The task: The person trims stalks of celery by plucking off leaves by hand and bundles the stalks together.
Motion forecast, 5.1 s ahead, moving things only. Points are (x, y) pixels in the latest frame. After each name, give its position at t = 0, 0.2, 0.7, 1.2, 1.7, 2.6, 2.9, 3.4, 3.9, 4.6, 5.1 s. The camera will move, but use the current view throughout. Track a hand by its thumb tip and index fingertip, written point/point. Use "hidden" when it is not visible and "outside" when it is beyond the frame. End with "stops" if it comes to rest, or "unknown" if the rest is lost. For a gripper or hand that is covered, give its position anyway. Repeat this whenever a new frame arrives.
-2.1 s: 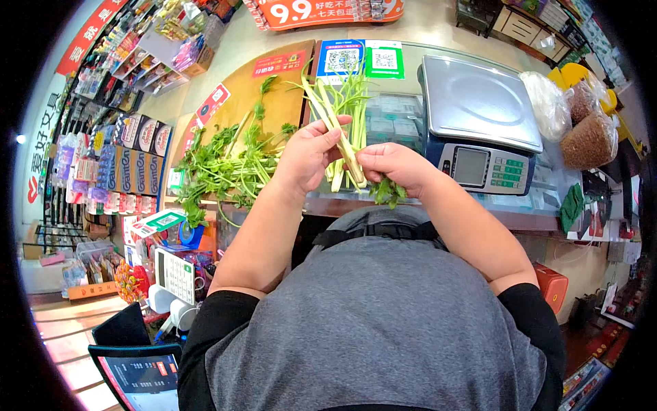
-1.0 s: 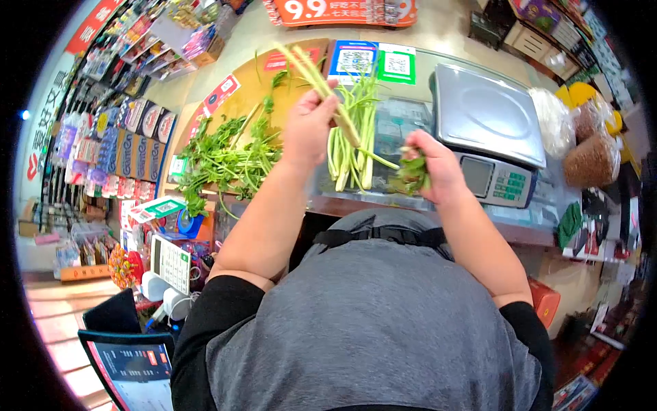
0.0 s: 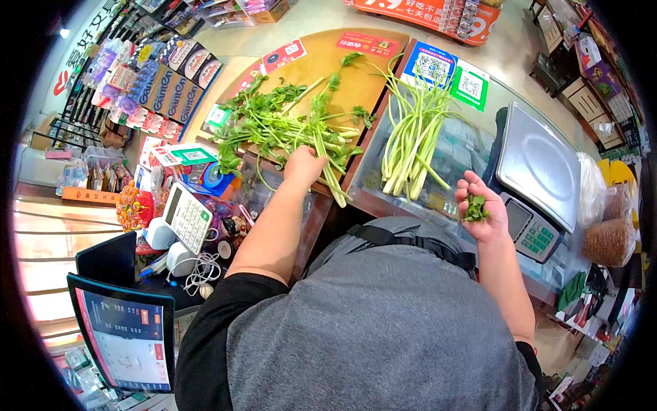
handful of celery leaves: (475, 209) (478, 224) (480, 228) (472, 196) (475, 206) (498, 194) (480, 203) (473, 210) (470, 210) (463, 207) (484, 205)
branching celery bunch: (317, 142) (311, 137) (317, 128) (446, 148) (450, 164) (444, 169) (449, 174) (448, 170) (453, 169) (454, 170) (445, 170)
left hand: (324, 158)/(311, 158) (307, 141)/(310, 143) (318, 132)/(322, 121) (425, 170)/(433, 156) (437, 175)/(438, 168) (434, 185)/(434, 179) (440, 186)/(440, 182) (438, 173)/(438, 181) (449, 168)/(446, 167) (453, 172)/(449, 174) (446, 174)/(442, 169)
right hand: (473, 184)/(469, 174) (474, 190)/(469, 180) (479, 193)/(472, 190) (466, 149)/(476, 136) (475, 162)/(480, 152) (501, 164)/(496, 159) (478, 167)/(472, 160) (467, 168)/(465, 167) (463, 175)/(459, 170) (464, 170)/(459, 165) (486, 169)/(478, 162)

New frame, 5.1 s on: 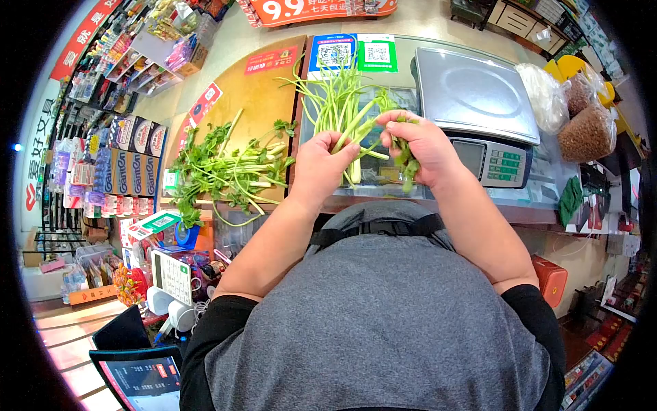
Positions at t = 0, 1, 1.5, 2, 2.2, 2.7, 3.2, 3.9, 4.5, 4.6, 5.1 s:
handful of celery leaves: (406, 158) (416, 143) (386, 132) (397, 120) (432, 134) (448, 152) (461, 169) (414, 152) (398, 166) (396, 169) (427, 162)
branching celery bunch: (342, 144) (339, 146) (341, 150) (346, 150) (333, 139) (371, 166) (383, 178) (349, 152) (349, 161) (350, 163) (348, 154)
left hand: (356, 146)/(352, 144) (346, 152)/(343, 147) (352, 155)/(345, 149) (355, 156)/(348, 153) (340, 147)/(338, 143) (372, 186)/(367, 177) (377, 189)/(373, 184) (359, 160)/(355, 164) (357, 172)/(357, 169) (356, 175)/(355, 173) (354, 170)/(357, 168)
right hand: (388, 123)/(380, 121) (405, 110)/(399, 110) (373, 137)/(376, 130) (389, 118)/(390, 117) (425, 101)/(427, 108) (441, 125)/(437, 122) (452, 140)/(445, 141) (402, 155)/(401, 140) (395, 170)/(392, 160) (392, 170)/(390, 161) (428, 141)/(424, 143)

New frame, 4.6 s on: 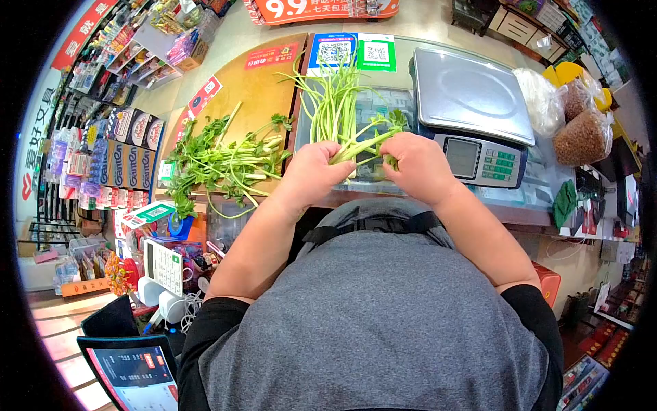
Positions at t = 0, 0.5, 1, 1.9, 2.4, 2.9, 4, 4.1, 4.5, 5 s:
handful of celery leaves: (390, 160) (422, 157) (424, 157) (416, 166) (386, 158) (382, 150) (386, 139) (384, 141) (394, 151) (407, 161)
branching celery bunch: (345, 154) (344, 145) (355, 156) (354, 162) (352, 166) (357, 159) (357, 158) (355, 158) (351, 162) (336, 163)
left hand: (351, 166)/(350, 164) (350, 160)/(352, 159) (346, 156)/(343, 160) (349, 169)/(343, 161) (349, 171)/(346, 162) (350, 166)/(347, 162) (353, 162)/(348, 156) (351, 160)/(345, 156) (344, 158)/(341, 159) (330, 153)/(330, 155)
right hand: (387, 162)/(385, 153) (423, 137)/(419, 139) (405, 127)/(399, 124) (395, 141)/(389, 138) (382, 160)/(381, 149) (382, 150)/(383, 138) (382, 141)/(384, 135) (384, 141)/(381, 128) (386, 147)/(378, 137) (391, 135)/(382, 133)

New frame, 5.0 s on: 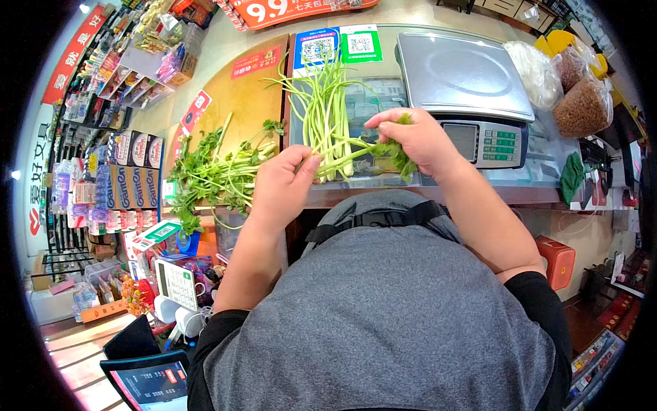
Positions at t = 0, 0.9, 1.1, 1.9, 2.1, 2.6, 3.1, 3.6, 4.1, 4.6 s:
handful of celery leaves: (399, 155) (380, 145) (376, 152) (397, 160) (392, 156) (401, 152) (431, 138) (393, 161) (380, 153) (399, 145)
branching celery bunch: (325, 166) (334, 172) (332, 174) (331, 166) (333, 167) (328, 174) (299, 172) (291, 170) (289, 173) (282, 163)
left hand: (317, 157)/(318, 159) (327, 168)/(325, 170) (325, 168)/(321, 170) (321, 158)/(320, 155) (324, 162)/(323, 158) (318, 169)/(316, 166) (286, 163)/(288, 161) (281, 159)/(284, 158) (277, 165)/(279, 165) (267, 154)/(270, 152)
right hand: (379, 130)/(369, 129) (367, 144)/(367, 142) (367, 150)/(365, 146) (376, 140)/(368, 141) (374, 149)/(371, 145) (388, 139)/(385, 137) (431, 110)/(427, 115) (370, 149)/(360, 146) (378, 145)/(374, 142) (386, 122)/(386, 127)

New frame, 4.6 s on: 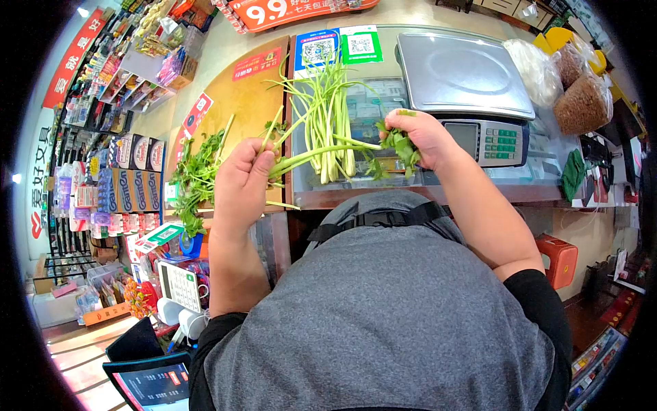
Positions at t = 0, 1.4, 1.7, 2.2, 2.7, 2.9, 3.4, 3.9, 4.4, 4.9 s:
handful of celery leaves: (401, 144) (384, 160) (398, 173) (391, 156) (417, 148) (398, 145) (380, 154) (383, 154) (487, 138) (549, 228)
branching celery bunch: (285, 163) (286, 182) (281, 179) (290, 183) (258, 146) (263, 142) (251, 142) (248, 146) (250, 122) (316, 125)
left hand: (270, 154)/(274, 153) (279, 197)/(268, 180) (272, 192)/(263, 178) (280, 195)/(274, 184) (244, 162)/(233, 157) (246, 159)/(235, 152) (237, 162)/(227, 150) (232, 158)/(226, 150) (248, 94)/(257, 92) (303, 125)/(298, 116)
right hand: (388, 122)/(388, 127) (376, 178)/(380, 168) (376, 173)/(379, 167) (380, 150)/(377, 149) (405, 122)/(399, 120) (383, 122)/(374, 112) (366, 136)/(359, 133) (382, 135)/(378, 133) (498, 124)/(493, 124) (560, 230)/(556, 225)

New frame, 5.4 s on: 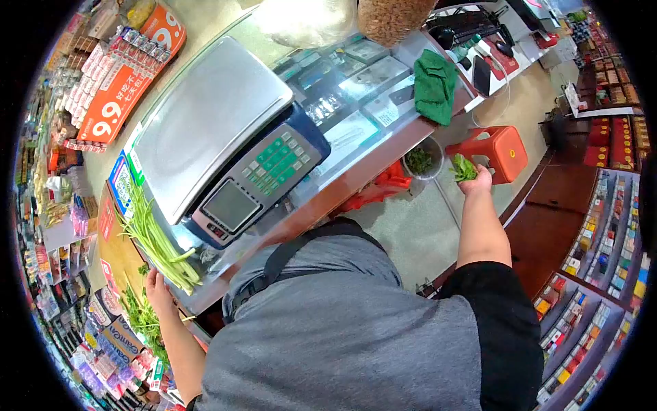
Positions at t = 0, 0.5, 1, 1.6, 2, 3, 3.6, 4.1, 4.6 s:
handful of celery leaves: (464, 169) (443, 153) hidden hidden hidden hidden hidden hidden hidden
long leafy celery stalk: (131, 298) (131, 298) (131, 298) (131, 298) (130, 301) (83, 378) (132, 309) (131, 330) (115, 343)
left hand: (158, 273)/(156, 267) (168, 283)/(167, 278) (170, 297)/(171, 297) (148, 318)/(147, 316) (136, 305)/(137, 306) (85, 383)/(82, 380) (135, 319)/(123, 313) (109, 323)/(109, 315) (116, 348)/(127, 347)
right hand: (478, 165)/(470, 159) (493, 149)/(477, 152) (476, 151)/(466, 150) (463, 168)/(449, 169) (486, 199)/(473, 196) (424, 131)/(412, 135) (149, 316)/(152, 313) (178, 317)/(171, 309) (113, 312)/(103, 290)

